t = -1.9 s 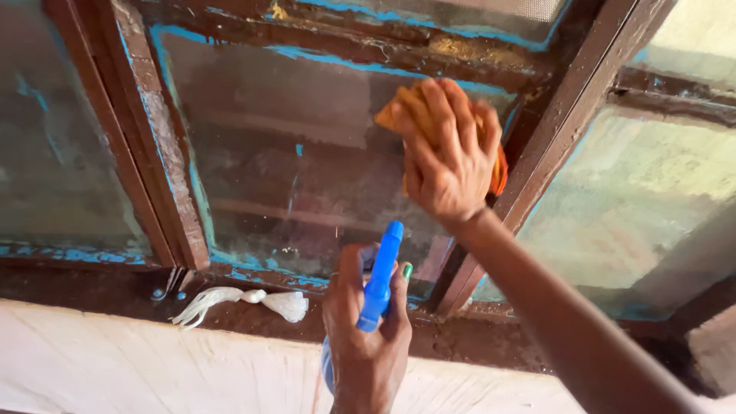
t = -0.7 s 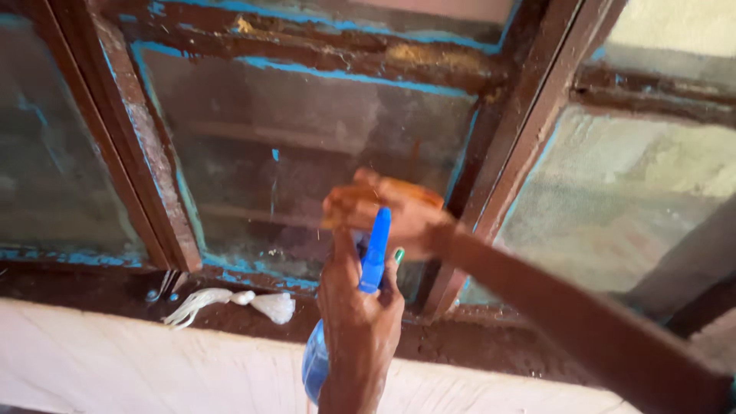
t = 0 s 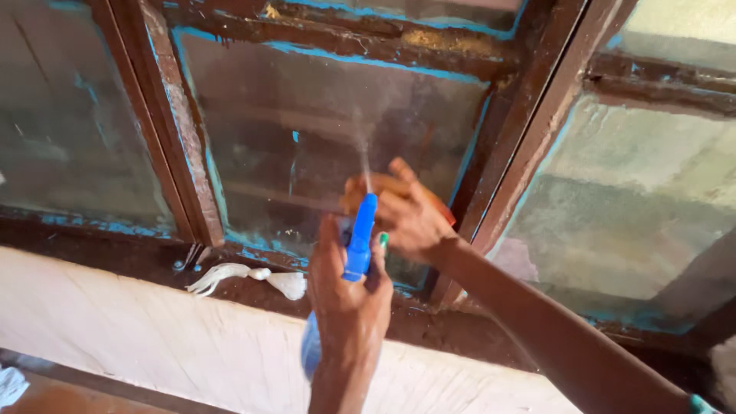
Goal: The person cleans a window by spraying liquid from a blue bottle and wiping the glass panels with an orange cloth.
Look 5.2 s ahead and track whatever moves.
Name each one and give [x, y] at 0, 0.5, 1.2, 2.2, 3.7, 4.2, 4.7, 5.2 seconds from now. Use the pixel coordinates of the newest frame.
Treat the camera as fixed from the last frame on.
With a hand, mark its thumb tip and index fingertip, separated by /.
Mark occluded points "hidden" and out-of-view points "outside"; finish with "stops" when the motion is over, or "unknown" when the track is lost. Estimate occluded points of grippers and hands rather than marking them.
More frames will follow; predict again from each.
blue spray bottle: [353, 273] [368, 270] [328, 240] [272, 234] [190, 216] [206, 223] [202, 223] [233, 225]
orange cloth: [397, 204] [418, 154] [381, 122] [366, 120] [221, 99] [258, 91] [247, 160] [290, 83]
left hand: [381, 237]/[349, 230] [397, 235]/[371, 228] [358, 204]/[341, 198] [306, 194]/[281, 199] [214, 174]/[186, 175] [228, 184]/[203, 190] [227, 179]/[203, 183] [261, 180]/[237, 188]
right hand: [372, 226]/[349, 198] [393, 169]/[387, 131] [354, 133]/[340, 89] [341, 122]/[339, 86] [195, 122]/[166, 85] [241, 123]/[204, 101] [219, 184]/[192, 148] [275, 125]/[237, 89]

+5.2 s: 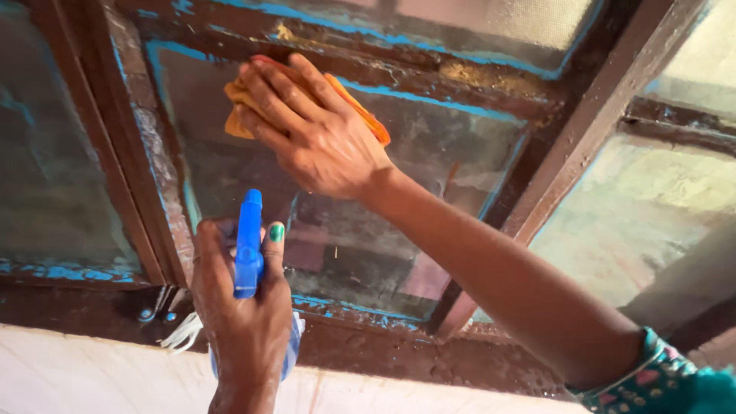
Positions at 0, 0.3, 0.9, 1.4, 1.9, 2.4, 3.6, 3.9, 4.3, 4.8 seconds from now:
blue spray bottle: [247, 285] [262, 281] [277, 299] [308, 297] [342, 300] [349, 304] [384, 310] [385, 305] [336, 300] [258, 285]
orange cloth: [301, 109] [308, 145] [354, 158] [334, 215] [424, 153] [376, 232] [450, 145] [428, 160] [368, 207] [299, 141]
left hand: [278, 229]/[248, 238] [290, 227]/[261, 240] [309, 241]/[279, 253] [341, 247]/[306, 248] [369, 255]/[344, 251] [390, 257]/[360, 256] [416, 259]/[391, 264] [412, 255]/[391, 257] [375, 242]/[343, 255] [293, 217]/[260, 233]
right hand: [282, 157]/[240, 116] [286, 178]/[250, 133] [357, 201]/[303, 185] [318, 249]/[285, 215] [393, 184]/[369, 152] [351, 259]/[328, 228] [416, 176]/[403, 143] [389, 185]/[376, 138] [334, 239]/[302, 203] [258, 179]/[232, 125]

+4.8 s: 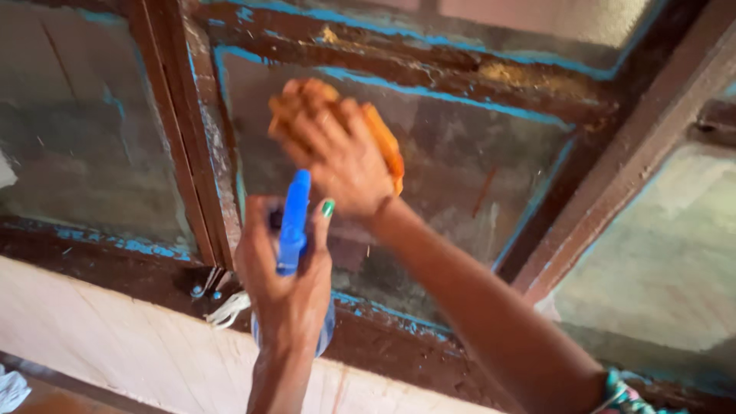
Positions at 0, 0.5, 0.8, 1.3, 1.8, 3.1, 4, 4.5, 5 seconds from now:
blue spray bottle: [287, 265] [253, 248] [239, 245] [229, 227] [232, 226] [322, 268] [261, 246] [232, 253] [241, 249]
orange cloth: [339, 136] [289, 92] [272, 99] [278, 128] [268, 129] [363, 199] [286, 115] [280, 182] [303, 110]
left hand: [325, 204]/[294, 217] [282, 200]/[252, 208] [268, 194]/[237, 199] [255, 183]/[225, 184] [258, 181]/[229, 177] [357, 217]/[328, 221] [290, 193]/[248, 188] [254, 200]/[226, 206] [268, 191]/[245, 212]
right hand: [299, 169]/[280, 118] [254, 119]/[227, 84] [236, 123]/[216, 80] [248, 164]/[221, 133] [228, 161]/[209, 108] [351, 251]/[309, 222] [251, 148]/[221, 105] [246, 214]/[221, 180] [276, 136]/[235, 88]

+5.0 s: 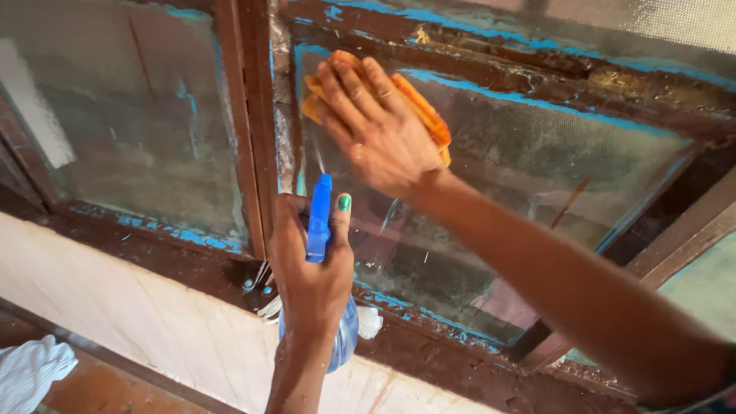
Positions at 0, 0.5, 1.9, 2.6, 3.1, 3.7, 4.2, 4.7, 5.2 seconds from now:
blue spray bottle: [316, 256] [274, 263] [319, 340] [348, 352] [358, 325] [313, 299] [289, 291] [278, 283] [293, 280]
orange cloth: [376, 115] [338, 190] [338, 255] [427, 218] [417, 220] [366, 222] [347, 227] [343, 228] [341, 227]
left hand: [345, 198]/[320, 219] [304, 209]/[283, 217] [347, 295]/[329, 304] [373, 293]/[353, 300] [383, 268]/[365, 275] [339, 246]/[322, 257] [318, 238]/[300, 250] [309, 231]/[289, 240] [324, 235]/[309, 236]
right hand: [346, 141]/[312, 91] [315, 215]/[285, 173] [324, 276]/[300, 250] [405, 241]/[382, 198] [383, 247]/[374, 201] [341, 240]/[323, 203] [316, 247]/[305, 210] [312, 251]/[302, 215] [308, 256]/[296, 221]

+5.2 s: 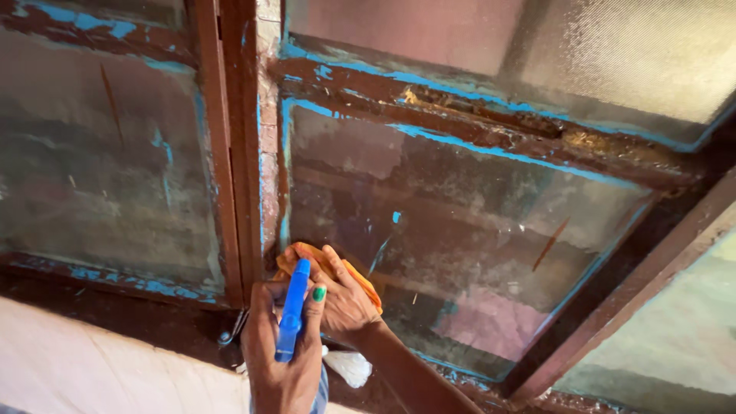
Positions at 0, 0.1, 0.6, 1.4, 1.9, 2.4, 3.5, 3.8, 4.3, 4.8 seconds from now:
blue spray bottle: [287, 343] [288, 345] [296, 346] [311, 335] [330, 319] [315, 326] [300, 331] [294, 328] [305, 335] [361, 332]
orange cloth: [329, 275] [330, 278] [356, 263] [471, 202] [388, 185] [426, 204] [342, 142] [326, 153] [404, 209] [403, 215]
left hand: [319, 292]/[302, 293] [321, 292]/[303, 293] [327, 295]/[305, 302] [341, 284]/[319, 299] [366, 265]/[340, 274] [354, 260]/[335, 278] [336, 269]/[318, 280] [331, 270]/[314, 279] [343, 282]/[329, 283] [402, 271]/[378, 278]
right hand: [295, 308]/[282, 271] [296, 311]/[282, 274] [327, 288]/[308, 254] [444, 188]/[456, 145] [336, 186]/[337, 136] [383, 229]/[365, 180] [317, 167]/[278, 140] [289, 175]/[265, 140] [385, 243]/[338, 223] [372, 238]/[359, 207]

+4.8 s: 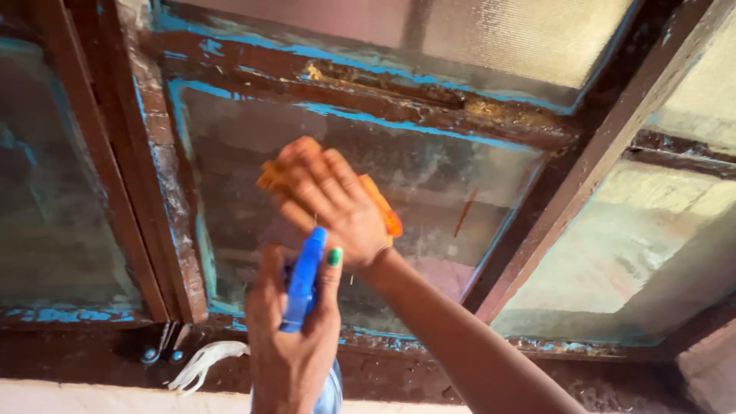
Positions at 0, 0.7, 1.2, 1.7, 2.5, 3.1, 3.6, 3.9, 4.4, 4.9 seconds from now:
blue spray bottle: [293, 320] [334, 312] [376, 309] [391, 301] [423, 315] [460, 314] [451, 326] [456, 333] [427, 328] [422, 322]
orange cloth: [329, 195] [392, 184] [424, 189] [411, 187] [475, 190] [495, 175] [432, 245] [466, 181] [421, 209] [451, 192]
left hand: [330, 253]/[306, 262] [365, 244]/[346, 261] [405, 243]/[379, 255] [429, 236]/[409, 240] [457, 251]/[431, 265] [500, 254]/[472, 271] [487, 263]/[458, 257] [494, 265]/[472, 284] [455, 260]/[432, 274] [450, 249]/[426, 283]
right hand: [299, 223]/[280, 192] [356, 196]/[346, 155] [387, 217]/[372, 182] [378, 194]/[382, 162] [441, 202]/[449, 173] [460, 181]/[468, 144] [402, 272]/[385, 233] [432, 208]/[414, 175] [382, 246]/[365, 199] [433, 240]/[399, 208]

